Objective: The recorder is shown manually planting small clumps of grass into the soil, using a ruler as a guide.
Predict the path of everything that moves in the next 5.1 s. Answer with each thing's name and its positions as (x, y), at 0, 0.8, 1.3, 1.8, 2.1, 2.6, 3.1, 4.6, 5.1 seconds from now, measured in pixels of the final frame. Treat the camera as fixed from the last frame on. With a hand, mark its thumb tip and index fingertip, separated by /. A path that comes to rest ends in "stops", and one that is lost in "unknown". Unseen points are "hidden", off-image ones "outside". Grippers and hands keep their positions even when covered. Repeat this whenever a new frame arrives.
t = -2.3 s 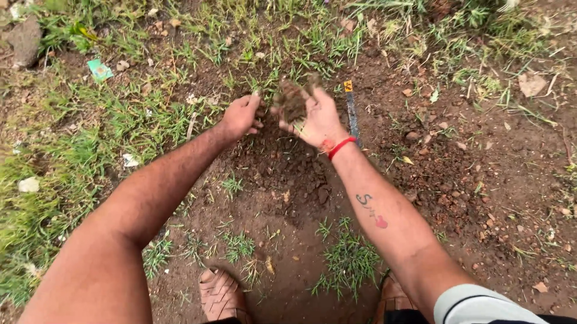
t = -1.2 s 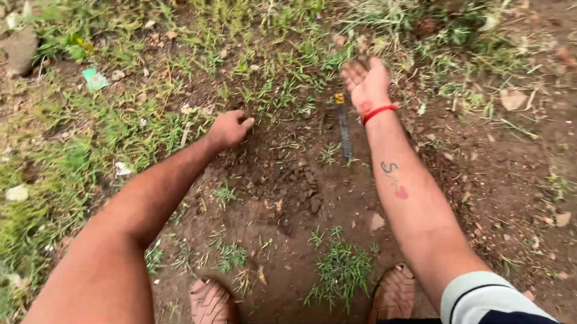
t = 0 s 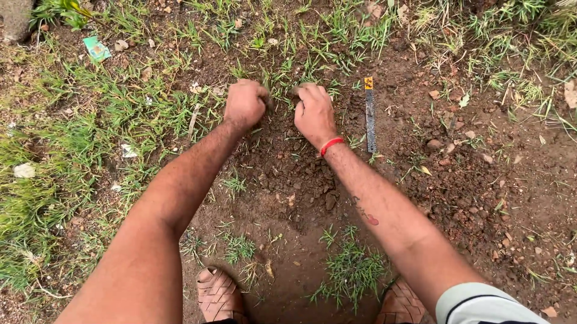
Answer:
grass clump with soil ball: (279, 88) (269, 85) (270, 87) (269, 66) (284, 61) (312, 63) (318, 73) (376, 24) hidden
left hand: (260, 95)/(268, 94) (262, 88)/(267, 81) (263, 85)/(266, 79) (260, 66)/(263, 61) (270, 62)/(273, 52) (255, 50)/(255, 34) (263, 56)/(266, 52) (259, 82)/(254, 77) (276, 105)/(269, 82)
right hand: (303, 101)/(298, 93) (284, 86)/(281, 82) (276, 91)/(280, 83) (277, 65)/(277, 55) (302, 56)/(292, 56) (336, 53)/(322, 64) (326, 61)/(304, 66) (393, 25)/(375, 29) (300, 87)/(298, 79)

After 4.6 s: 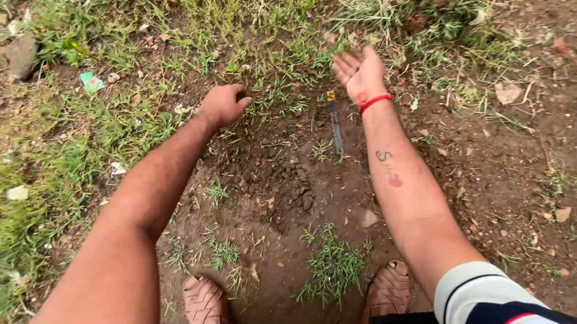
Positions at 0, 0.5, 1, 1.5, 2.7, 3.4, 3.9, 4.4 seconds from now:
left hand: (250, 98)/(244, 95) (265, 120)/(259, 99) (268, 118)/(262, 100) (267, 106)/(262, 96) (270, 108)/(261, 93) (260, 107)/(261, 104) (260, 103)/(262, 100) (258, 85)/(255, 86)
right hand: (366, 48)/(352, 52) (287, 103)/(285, 96) (282, 103)/(281, 83) (283, 93)/(285, 82) (289, 101)/(291, 86) (284, 97)/(277, 93) (291, 93)/(284, 89) (297, 72)/(297, 68)

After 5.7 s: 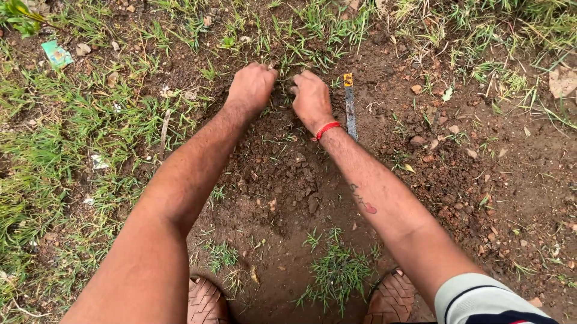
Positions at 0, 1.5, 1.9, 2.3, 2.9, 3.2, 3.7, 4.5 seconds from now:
small muddy grass clump: (282, 79) (248, 90) (262, 103) outside hidden hidden hidden hidden
left hand: (262, 83)/(268, 79) (245, 88)/(245, 80) (256, 95)/(256, 92) (261, 79)/(265, 71) (268, 84)/(265, 76) (237, 96)/(230, 81) (225, 115)/(236, 91) (220, 119)/(231, 98)
right hand: (294, 89)/(297, 87) (261, 82)/(254, 83) (269, 93)/(262, 92) outside (364, 35)/(378, 20) (340, 50)/(337, 43) (295, 104)/(279, 92) (292, 93)/(282, 98)

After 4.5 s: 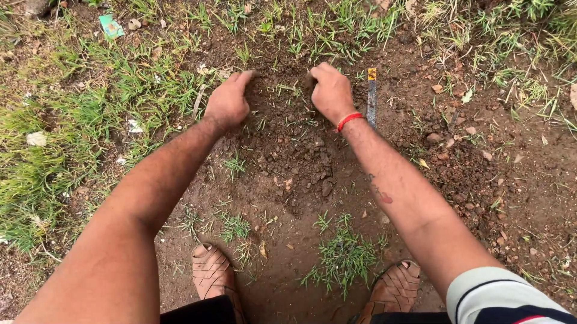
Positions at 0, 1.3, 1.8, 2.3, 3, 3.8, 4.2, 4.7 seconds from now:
small green grass tuft: (234, 166) (234, 166) (234, 166) (234, 166) (231, 155) (230, 125) (259, 122) (405, 4)
left hand: (247, 102)/(260, 83) (216, 152)/(229, 130) (222, 167)/(240, 157) (231, 159)/(227, 145) (236, 156)/(235, 154) (237, 126)/(237, 116) (225, 134)/(228, 125) (232, 136)/(232, 129)
right hand: (319, 83)/(309, 87) (262, 138)/(241, 126) (269, 138)/(260, 134) (245, 164)/(246, 136) (250, 152)/(248, 152) (248, 110)/(242, 108) (255, 124)/(249, 114) (394, 23)/(387, 21)

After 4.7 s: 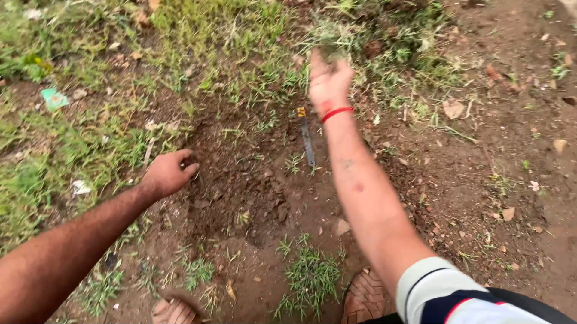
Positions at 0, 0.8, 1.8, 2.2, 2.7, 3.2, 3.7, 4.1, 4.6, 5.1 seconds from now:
leafy green grass tuft: (198, 272) (198, 272) (204, 238) (201, 236) (205, 237) (214, 230) (217, 224) (219, 224) (218, 226) (210, 203)
left hand: (194, 168)/(192, 162) (180, 219)/(181, 215) (210, 257)/(205, 243) (208, 257)/(199, 244) (209, 255)/(207, 243) (218, 246)/(210, 235) (203, 242)/(210, 235) (208, 242)/(211, 233) (216, 241)/(207, 239) (207, 212)/(205, 210)
right hand: (324, 61)/(319, 60) (198, 210)/(194, 204) (223, 247)/(216, 236) (225, 239)/(216, 233) (229, 239)/(222, 235) (231, 238)/(222, 230) (234, 233)/(229, 230) (234, 234)/(229, 229) (231, 238)/(228, 226) (221, 209)/(221, 199)

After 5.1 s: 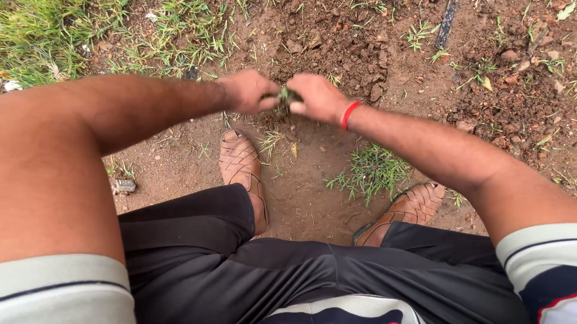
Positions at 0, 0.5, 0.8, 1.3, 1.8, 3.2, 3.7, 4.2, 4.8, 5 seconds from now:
leafy green grass tuft: (286, 96) (284, 53) (296, 45) (282, 40) outside hidden hidden hidden hidden hidden
left hand: (278, 105)/(276, 101) (278, 69)/(272, 60) (290, 58)/(281, 57) (286, 52)/(274, 27) (287, 46)/(285, 36) (280, 27)/(280, 15) (295, 28)/(302, 14) (304, 28)/outside (312, 75)/(338, 57) (304, 67)/(334, 55)
right hand: (293, 107)/(297, 95) (294, 61)/(287, 41) (306, 36)/(296, 37) (293, 36)/(288, 35) outside (391, 5)/outside (371, 30)/outside (379, 14)/(365, 16) (369, 65)/(361, 42) (370, 68)/(363, 61)

